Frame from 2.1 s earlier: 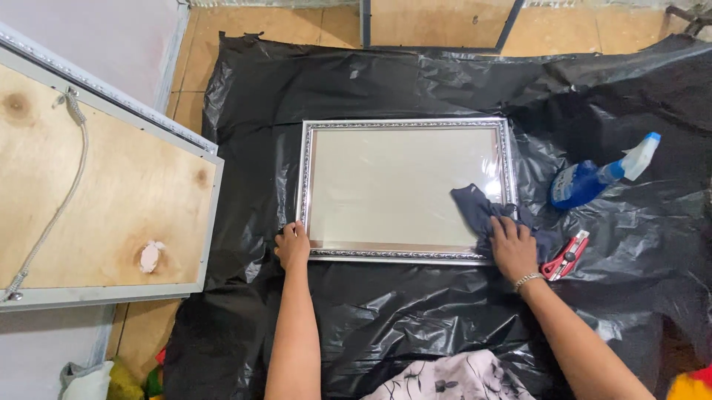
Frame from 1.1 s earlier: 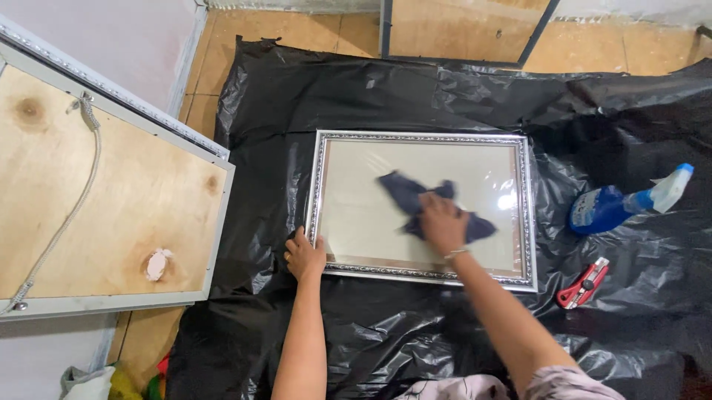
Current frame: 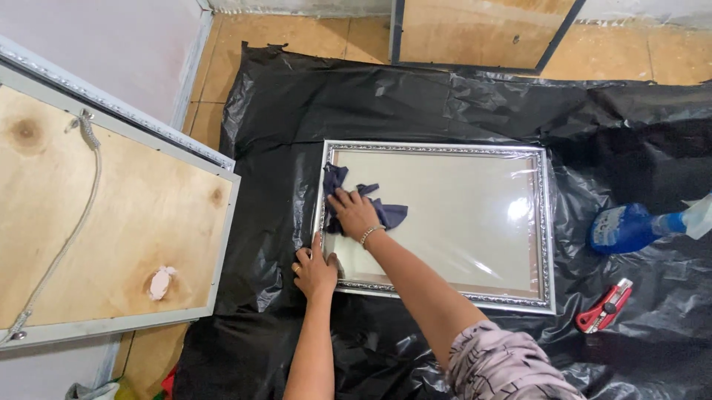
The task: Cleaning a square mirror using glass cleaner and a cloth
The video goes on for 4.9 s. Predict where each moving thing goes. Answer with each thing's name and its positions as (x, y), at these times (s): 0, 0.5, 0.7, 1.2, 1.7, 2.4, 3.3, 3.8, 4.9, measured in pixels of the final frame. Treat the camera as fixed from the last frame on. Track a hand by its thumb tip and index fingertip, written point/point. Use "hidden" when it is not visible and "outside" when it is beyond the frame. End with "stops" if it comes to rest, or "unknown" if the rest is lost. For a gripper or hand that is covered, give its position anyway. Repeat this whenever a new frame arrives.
dark blue cloth: (358, 202) (490, 181) (520, 173) (364, 193) (451, 158) (439, 165) (463, 159) (489, 180) (523, 203)
right hand: (339, 216)/(329, 196) (490, 199)/(491, 178) (510, 193)/(524, 179) (340, 206)/(337, 186) (457, 170)/(454, 150) (416, 163)/(424, 144) (465, 176)/(462, 155) (466, 186)/(473, 167) (514, 231)/(519, 211)

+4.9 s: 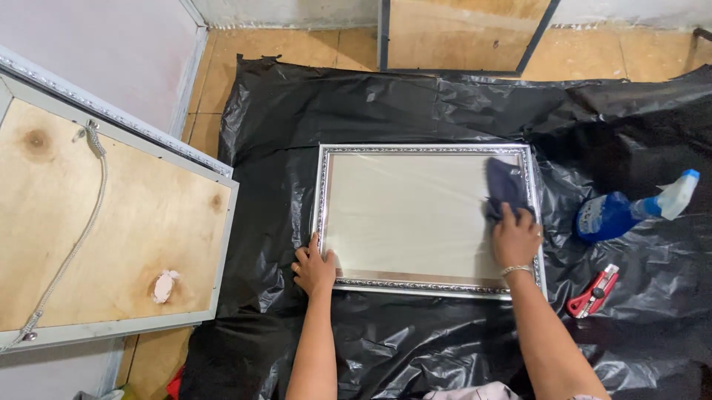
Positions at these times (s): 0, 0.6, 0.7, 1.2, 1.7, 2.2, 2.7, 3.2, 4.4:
dark blue cloth: (508, 196) (374, 227) (351, 236) (454, 222) (451, 251) (349, 252) (457, 256) (473, 259) (330, 226)
left hand: (330, 253)/(316, 236) (326, 250)/(317, 236) (323, 246)/(316, 236) (321, 247)/(315, 238) (321, 244)/(315, 237) (314, 242)/(313, 236) (314, 243)/(313, 238) (302, 242)/(308, 244) (303, 239)/(293, 244)
right hand: (501, 224)/(505, 204) (352, 243)/(347, 225) (337, 262)/(328, 245) (456, 252)/(454, 224) (426, 261)/(428, 239) (339, 275)/(330, 262) (471, 282)/(459, 265) (463, 277)/(453, 259) (320, 234)/(311, 229)

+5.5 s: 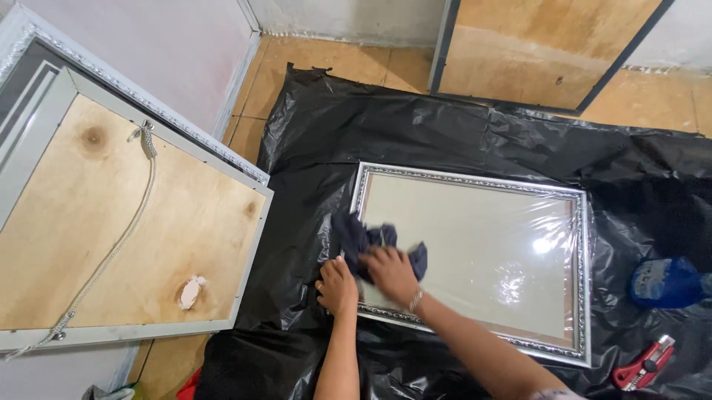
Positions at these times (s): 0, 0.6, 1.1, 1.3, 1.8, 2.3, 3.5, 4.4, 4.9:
dark blue cloth: (375, 247) (413, 197) (424, 240) (429, 295) (443, 252) (485, 216) (505, 200) (510, 288) (539, 204)
left hand: (339, 259)/(338, 266) (345, 264)/(340, 266) (345, 267)/(339, 268) (345, 270)/(338, 267) (331, 276)/(321, 268) (352, 275)/(345, 242) (345, 249)/(335, 237) stops
right hand: (370, 269)/(361, 258) (418, 206)/(411, 192) (428, 261)/(418, 245) (435, 319)/(422, 300) (462, 267)/(447, 252) (485, 222)/(478, 205) (514, 206)/(511, 197) (528, 297)/(517, 291) (542, 222)/(535, 203)

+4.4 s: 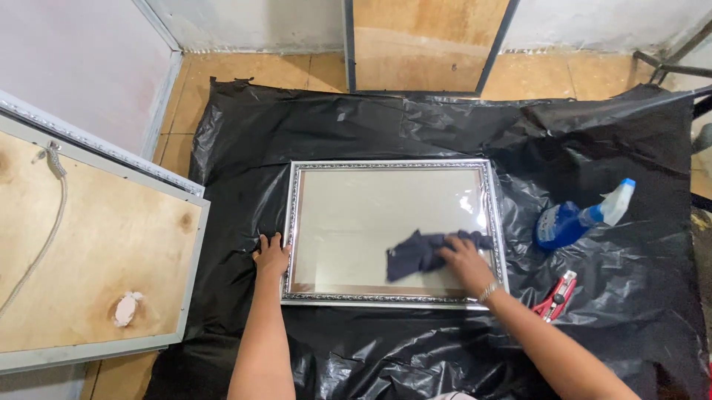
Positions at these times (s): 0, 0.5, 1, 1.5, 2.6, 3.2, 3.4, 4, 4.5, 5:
dark blue cloth: (434, 253) (454, 178) (453, 276) (461, 212) (468, 272) (469, 181) (474, 170) (477, 253) (439, 285) (335, 281)
right hand: (450, 258)/(440, 255) (459, 194)/(451, 178) (462, 293)/(461, 287) (467, 210)/(464, 206) (471, 277)/(473, 271) (469, 177)/(472, 170) (468, 182)/(466, 164) (477, 269)/(478, 263) (430, 295)/(415, 277) (310, 293)/(293, 272)

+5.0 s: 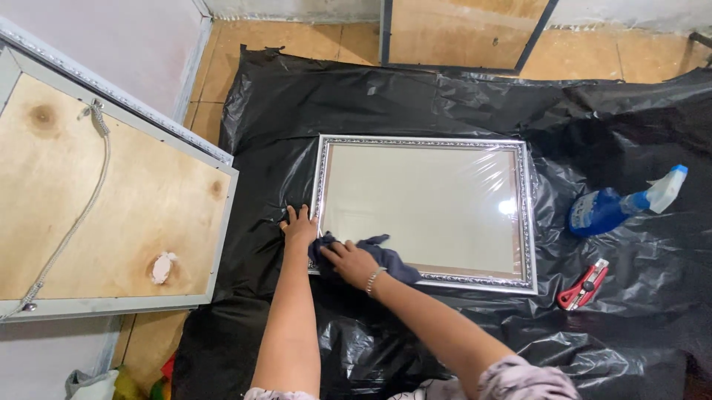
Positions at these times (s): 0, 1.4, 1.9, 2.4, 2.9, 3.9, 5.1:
dark blue cloth: (362, 259) (394, 252) (385, 233) (514, 231) (387, 204) (487, 187) (504, 169)
right hand: (336, 268)/(321, 247) (374, 261)/(361, 246) (367, 234)/(361, 217) (499, 222)/(514, 208) (358, 208)/(355, 184) (469, 184)/(480, 167) (508, 163)/(510, 149)

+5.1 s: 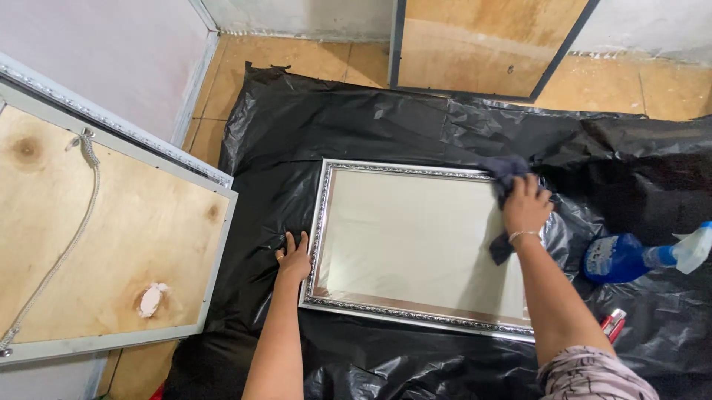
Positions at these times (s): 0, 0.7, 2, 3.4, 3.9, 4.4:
dark blue cloth: (510, 200) (509, 199) (359, 178) (417, 188) (358, 173) (487, 195)
right hand: (514, 194)/(516, 179) (507, 188)/(516, 175) (335, 184)/(329, 159) (391, 185)/(395, 161) (345, 182)/(334, 161) (485, 195)/(485, 170)

